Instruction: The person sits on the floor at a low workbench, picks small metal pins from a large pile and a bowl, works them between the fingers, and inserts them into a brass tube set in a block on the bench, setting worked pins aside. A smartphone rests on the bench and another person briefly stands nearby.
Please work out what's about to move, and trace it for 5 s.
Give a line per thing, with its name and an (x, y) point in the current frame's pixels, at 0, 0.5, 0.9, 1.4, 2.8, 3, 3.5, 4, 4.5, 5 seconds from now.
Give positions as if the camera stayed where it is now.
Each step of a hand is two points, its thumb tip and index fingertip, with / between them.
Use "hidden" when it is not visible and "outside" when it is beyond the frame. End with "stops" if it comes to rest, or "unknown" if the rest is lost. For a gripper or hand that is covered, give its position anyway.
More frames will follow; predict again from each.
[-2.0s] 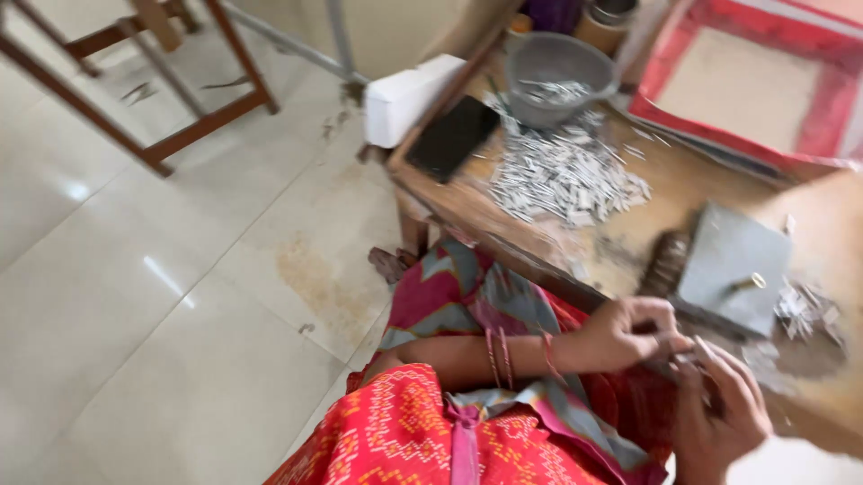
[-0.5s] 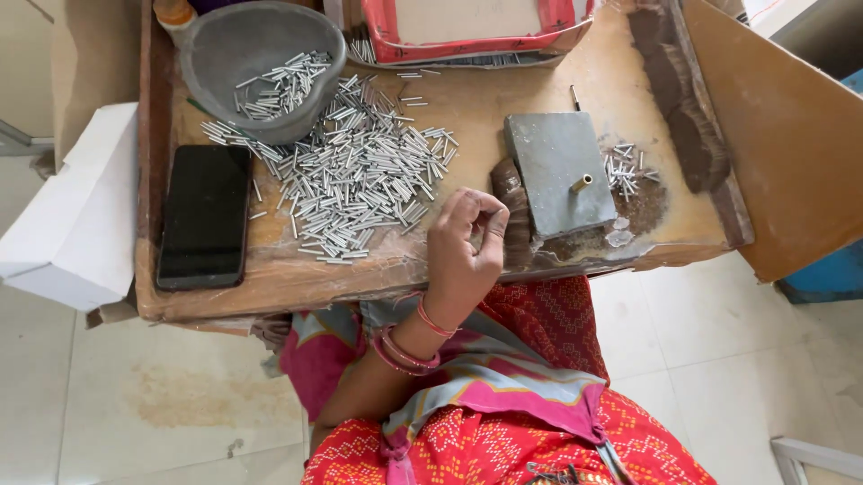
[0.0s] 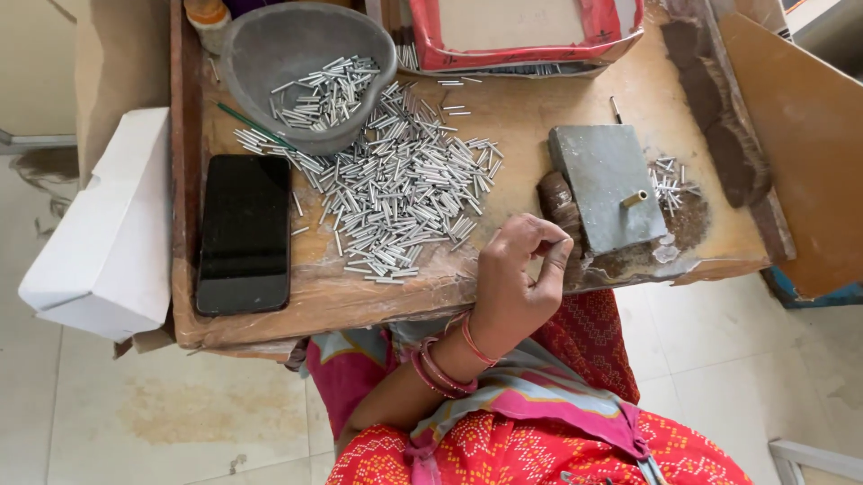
left hand: (564, 241)/(561, 242) (573, 247)/(569, 247) (586, 253)/(585, 254) (576, 230)/(573, 229) (613, 270)/(622, 250) (609, 266)/(611, 253) (580, 251)/(575, 232) (561, 314)/(584, 283) (659, 346)/(703, 322) (678, 337)/(687, 338)

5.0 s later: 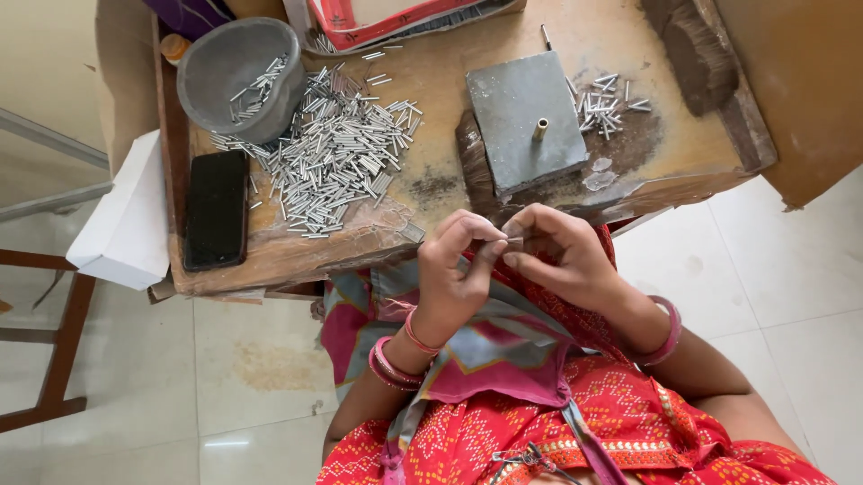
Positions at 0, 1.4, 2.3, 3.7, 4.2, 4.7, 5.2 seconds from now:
small silver metal pin: hidden hidden (533, 225) (547, 239) (552, 230) (551, 232) (546, 235)
left hand: (501, 243)/(501, 240) (516, 212)/(520, 202) (528, 240)/(538, 234) (541, 246)/(530, 242) (541, 241)/(530, 236) (536, 235)/(524, 232) (536, 237)/(529, 238)
right hand: (513, 260)/(512, 239) (541, 204)/(535, 204) (564, 238)/(559, 232) (569, 242)/(567, 235) (564, 238)/(567, 231) (561, 240)/(563, 208) (561, 237)/(558, 226)

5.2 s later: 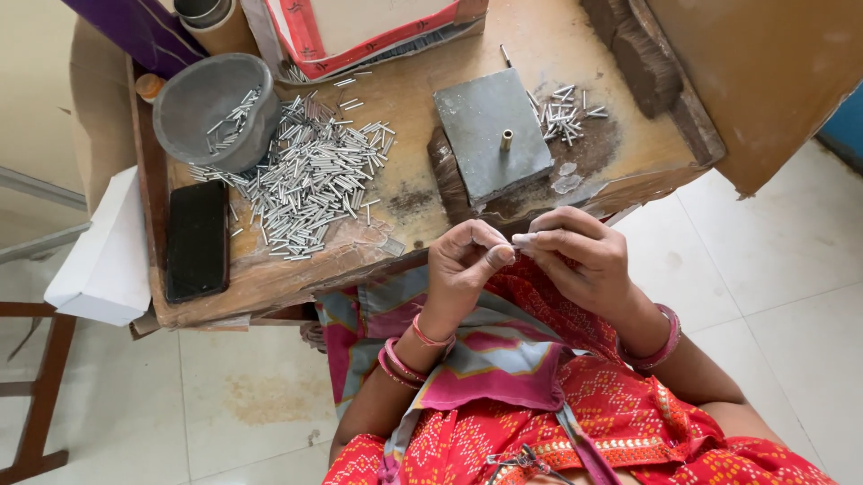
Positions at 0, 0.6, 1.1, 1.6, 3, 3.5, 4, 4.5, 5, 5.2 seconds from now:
small silver metal pin: (516, 247) (515, 248) (504, 243) (521, 172) hidden hidden hidden hidden hidden hidden
left hand: (508, 249)/(502, 250) (508, 252)/(502, 254) (502, 248)/(488, 248) (474, 193)/(458, 176) (426, 179)/(424, 172) (440, 188)/(436, 182) (438, 187)/(434, 171) (431, 203)/(435, 183) (487, 247)/(491, 242) (484, 238)/(485, 236)
right hand: (529, 247)/(525, 237) (522, 248)/(524, 239) (511, 247)/(510, 237) (531, 173)/(538, 173) (453, 182)/(451, 172) (453, 185)/(453, 172) (487, 238)/(483, 229) (489, 238)/(490, 229) (507, 248)/(500, 242) (501, 248)/(507, 230)

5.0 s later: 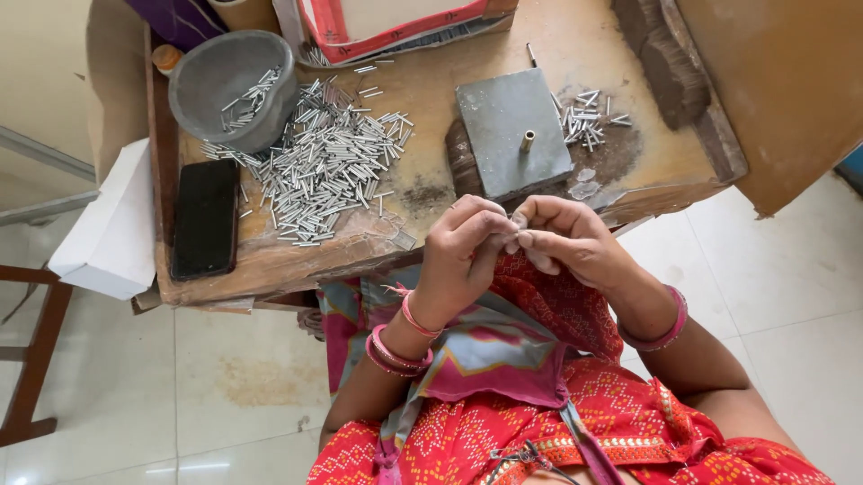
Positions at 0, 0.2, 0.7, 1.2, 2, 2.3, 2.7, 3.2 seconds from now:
small silver metal pin: (384, 194) (384, 194) (384, 194) (384, 194) (469, 205) (506, 210) (508, 216) (510, 223)
left hand: (506, 234)/(513, 229) (505, 225)/(507, 222) (437, 206)/(432, 206) (466, 224)/(462, 222) (455, 207)/(460, 195) (494, 218)/(495, 208) (492, 235)/(496, 222) (503, 233)/(494, 229)
right hand: (524, 237)/(517, 231) (521, 236)/(529, 218) (496, 212)/(499, 202) (478, 238)/(477, 220) (504, 215)/(506, 209) (522, 206)/(512, 207) (518, 224)/(507, 215) (532, 223)/(531, 220)

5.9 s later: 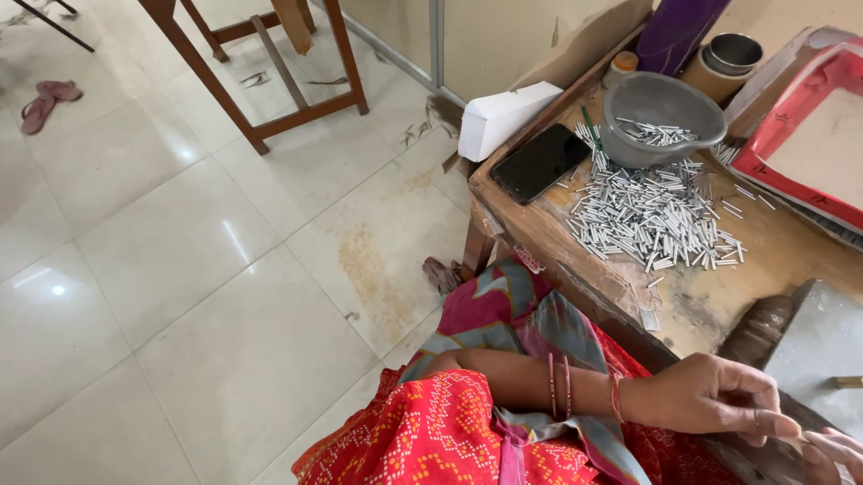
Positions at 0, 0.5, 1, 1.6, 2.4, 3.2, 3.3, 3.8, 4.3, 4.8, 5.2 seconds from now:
small silver metal pin: (654, 283) (654, 283) (654, 283) (654, 283) (654, 283) (654, 283) (654, 283) (654, 283) (654, 283) (687, 329) (717, 372)
left hand: (775, 433)/(762, 438) (775, 443)/(754, 436) (777, 435)/(777, 414) (715, 383)/(758, 340) (735, 371)/(752, 364) (726, 364)/(769, 331) (724, 367)/(766, 326) (768, 443)/(796, 444) (753, 431)/(752, 425) (678, 315)/(676, 310) (702, 354)/(712, 351)

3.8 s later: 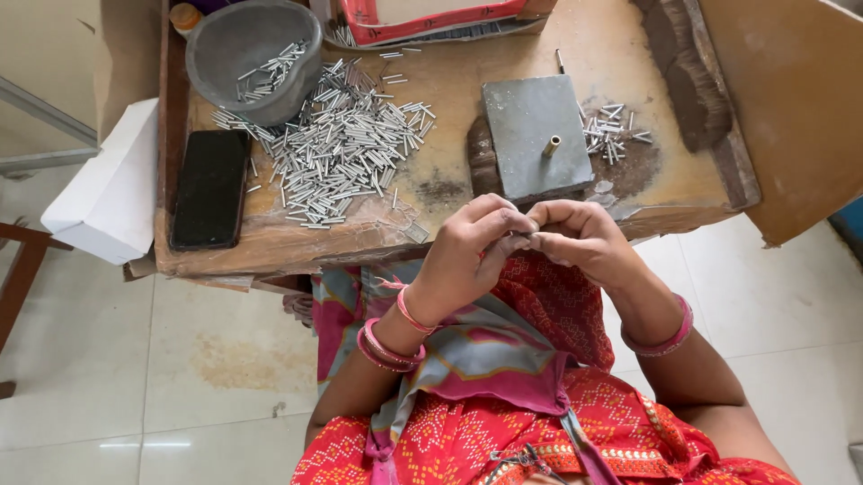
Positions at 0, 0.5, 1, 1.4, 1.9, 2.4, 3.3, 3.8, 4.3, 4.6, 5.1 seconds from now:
small silver metal pin: (394, 197) (394, 197) (437, 205) (476, 213) (529, 223) (531, 226) (534, 231) (538, 235) (543, 239) (543, 235) (550, 246)
left hand: (519, 239)/(527, 227) (513, 233)/(508, 231) (409, 194)/(403, 192) (451, 204)/(452, 197) (518, 226)/(527, 216) (526, 247)/(534, 239) (531, 239)/(521, 238) (533, 239)/(523, 233) (536, 237)/(530, 238) (538, 240)/(528, 235) (543, 245)/(532, 246)
right hand: (538, 237)/(530, 230) (517, 246)/(528, 222) (533, 225)/(535, 218) (534, 216)/(536, 211) (545, 220)/(535, 219) (546, 252)/(538, 236) (555, 237)/(556, 228) (557, 243)/(557, 221) (559, 240)/(565, 232) (560, 240)/(567, 231) (559, 249)/(572, 244)

